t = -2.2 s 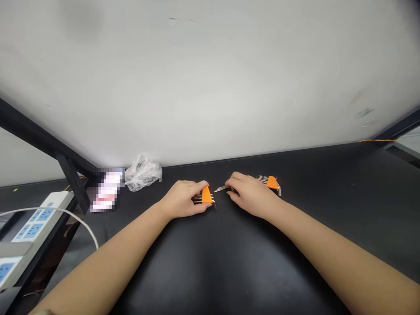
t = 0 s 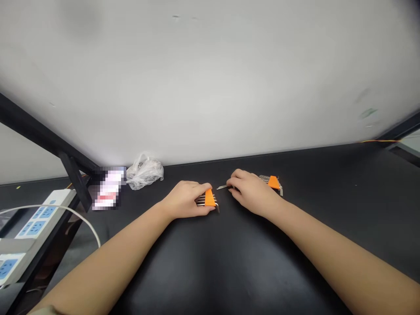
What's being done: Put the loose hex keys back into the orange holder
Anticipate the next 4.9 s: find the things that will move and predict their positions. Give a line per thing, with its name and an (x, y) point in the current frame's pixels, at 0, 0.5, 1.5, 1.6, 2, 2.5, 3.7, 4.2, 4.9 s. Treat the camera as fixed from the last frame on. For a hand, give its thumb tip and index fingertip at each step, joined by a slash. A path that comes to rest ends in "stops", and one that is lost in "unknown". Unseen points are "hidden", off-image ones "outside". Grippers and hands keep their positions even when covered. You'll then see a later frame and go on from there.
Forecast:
silver hex key: (223, 187) (225, 197) (217, 196) (218, 198) hidden hidden hidden hidden hidden
right hand: (234, 188)/(230, 190) (238, 199)/(237, 202) (226, 197)/(216, 199) (225, 199)/(215, 199) (234, 187)/(229, 188) (238, 194)/(238, 198) (232, 196)/(225, 197) stops

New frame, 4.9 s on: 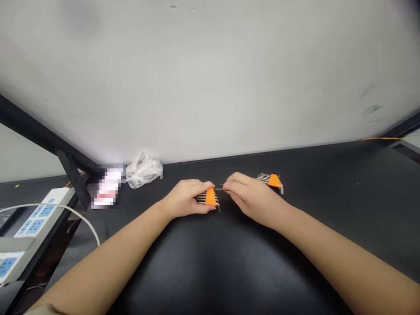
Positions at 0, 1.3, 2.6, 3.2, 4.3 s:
right hand: (232, 193)/(223, 195) (218, 194)/(218, 194) (232, 195)/(230, 200) (233, 194)/(227, 197) (232, 193)/(223, 196)

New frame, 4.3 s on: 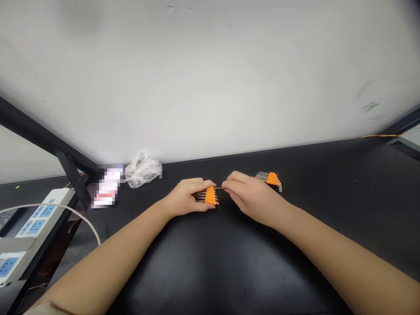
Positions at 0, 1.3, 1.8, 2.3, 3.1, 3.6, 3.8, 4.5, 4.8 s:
orange hex key holder: (211, 195) (198, 195) (194, 182) stops
orange hex key holder: (273, 179) (273, 179) (273, 179) (273, 179) (236, 188) (239, 188) (239, 190) (228, 188) (229, 188)
left hand: (214, 208)/(217, 189) (205, 207)/(207, 189) unknown

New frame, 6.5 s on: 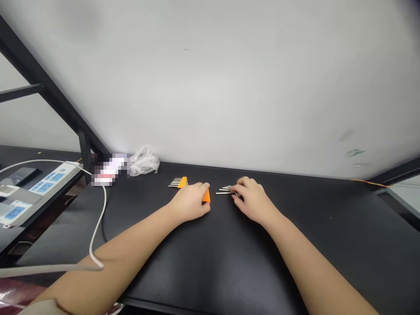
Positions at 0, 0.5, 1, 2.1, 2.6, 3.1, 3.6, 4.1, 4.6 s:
orange hex key holder: (206, 196) (208, 194) (212, 193) (211, 194) (211, 193) (212, 196) (214, 199) (213, 195) (216, 202)
silver hex key: (224, 193) (220, 200) (222, 199) (217, 200) (217, 199) hidden hidden hidden hidden
silver hex key: hidden hidden hidden (229, 191) (223, 194) (220, 199) hidden hidden hidden
silver hex key: hidden hidden hidden hidden hidden hidden (228, 192) (223, 196) (222, 202)
left hand: (207, 203)/(211, 188) (209, 199)/(213, 182) (214, 200)/(217, 183) (215, 202)/(217, 185) (214, 202)/(216, 184) (216, 205)/(218, 188) (218, 208)/(220, 189) (217, 203)/(220, 185) (222, 208)/(223, 195)
right hand: (237, 196)/(234, 194) (233, 201)/(233, 203) (231, 199)/(228, 203) (240, 195)/(241, 199) (236, 197)/(230, 198) (229, 203)/(222, 203) (236, 195)/(231, 193) (234, 201)/(231, 203) (226, 204)/(218, 202)

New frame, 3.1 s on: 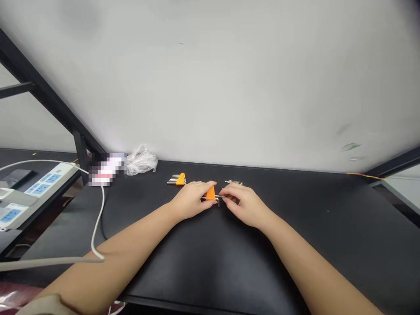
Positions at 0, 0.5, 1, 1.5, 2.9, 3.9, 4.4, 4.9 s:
orange hex key holder: (211, 193) (213, 196) (212, 192) (215, 199) (212, 191) (213, 193) (215, 201) (214, 197)
silver hex key: hidden (227, 189) (222, 193) (221, 199) hidden hidden hidden hidden
silver hex key: hidden hidden hidden hidden (230, 189) (222, 192) (219, 199) hidden
left hand: (215, 202)/(217, 185) (217, 205)/(219, 186) (216, 200)/(218, 182) (221, 205)/(222, 192) (216, 201)/(216, 183) (215, 203)/(217, 185) (217, 208)/(220, 193) (217, 208)/(218, 190)
right hand: (228, 200)/(221, 200) (234, 192)/(230, 189) (233, 197)/(230, 200) (225, 201)/(217, 199) (241, 188)/(238, 188) (234, 194)/(228, 195) (224, 202)/(217, 201) (242, 192)/(239, 194)

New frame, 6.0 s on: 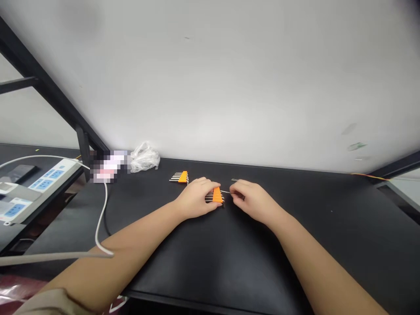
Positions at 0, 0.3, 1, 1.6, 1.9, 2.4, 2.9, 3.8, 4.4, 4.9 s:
silver hex key: hidden hidden (239, 180) (236, 180) (236, 183) (228, 191) (227, 191) hidden hidden hidden
silver hex key: hidden hidden hidden hidden hidden hidden hidden hidden (238, 192) (228, 192)
right hand: (237, 196)/(234, 199) (237, 194)/(232, 198) (229, 199)/(220, 199) (246, 184)/(241, 183) (245, 185)/(241, 186) (238, 196)/(235, 199) (237, 194)/(231, 197) (233, 187)/(234, 191) (245, 198)/(246, 200) (237, 198)/(234, 201)

